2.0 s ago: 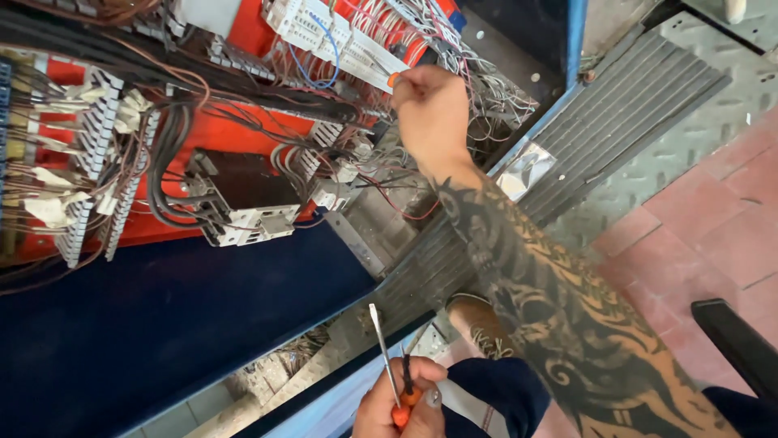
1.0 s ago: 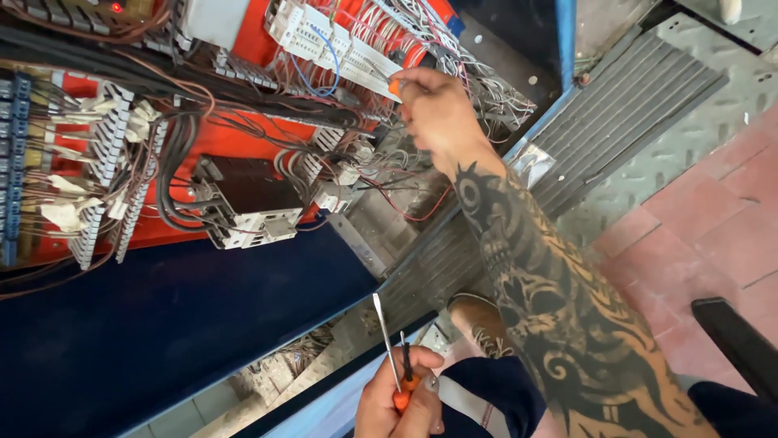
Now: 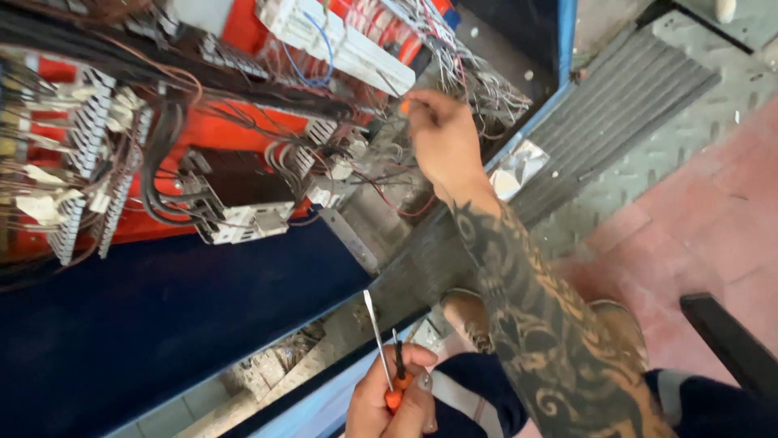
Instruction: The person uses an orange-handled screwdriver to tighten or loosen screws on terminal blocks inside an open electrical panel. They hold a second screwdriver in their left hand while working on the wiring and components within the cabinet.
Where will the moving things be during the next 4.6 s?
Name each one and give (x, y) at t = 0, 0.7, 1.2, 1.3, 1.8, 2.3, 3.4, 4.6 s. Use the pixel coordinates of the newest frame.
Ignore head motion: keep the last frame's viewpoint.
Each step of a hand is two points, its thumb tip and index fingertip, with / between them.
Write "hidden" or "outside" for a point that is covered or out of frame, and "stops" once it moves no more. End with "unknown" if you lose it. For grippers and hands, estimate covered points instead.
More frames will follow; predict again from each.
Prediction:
orange-handled screwdriver: (405, 106) (417, 131) (400, 93) stops
pair of screwdrivers with red-orange handles: (394, 376) (426, 375) (421, 379) stops
left hand: (425, 373)/(436, 364) (443, 385)/(457, 372) (453, 378)/(458, 366) (454, 378)/(457, 366) (455, 377)/(460, 370) (446, 383)/(456, 370) (445, 379)/(454, 372) (443, 377)/(454, 374)
right hand: (413, 109)/(394, 102) (425, 146)/(423, 126) (407, 113)/(407, 88) (408, 113)/(407, 88) (405, 106)/(400, 83) (413, 96)/(392, 101) (404, 105)/(399, 78) (406, 102)/(402, 83)

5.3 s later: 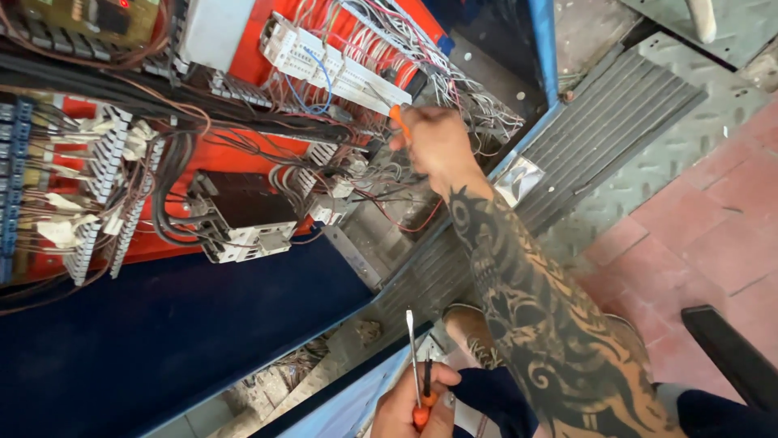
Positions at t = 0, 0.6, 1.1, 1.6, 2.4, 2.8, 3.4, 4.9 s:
right hand: (403, 111)/(390, 127) (415, 125)/(404, 140) (409, 131)/(406, 109) (413, 122)/(402, 134) (410, 125)/(409, 108) (411, 120)/(406, 108) (417, 127)/(413, 116) (410, 122)/(406, 113)

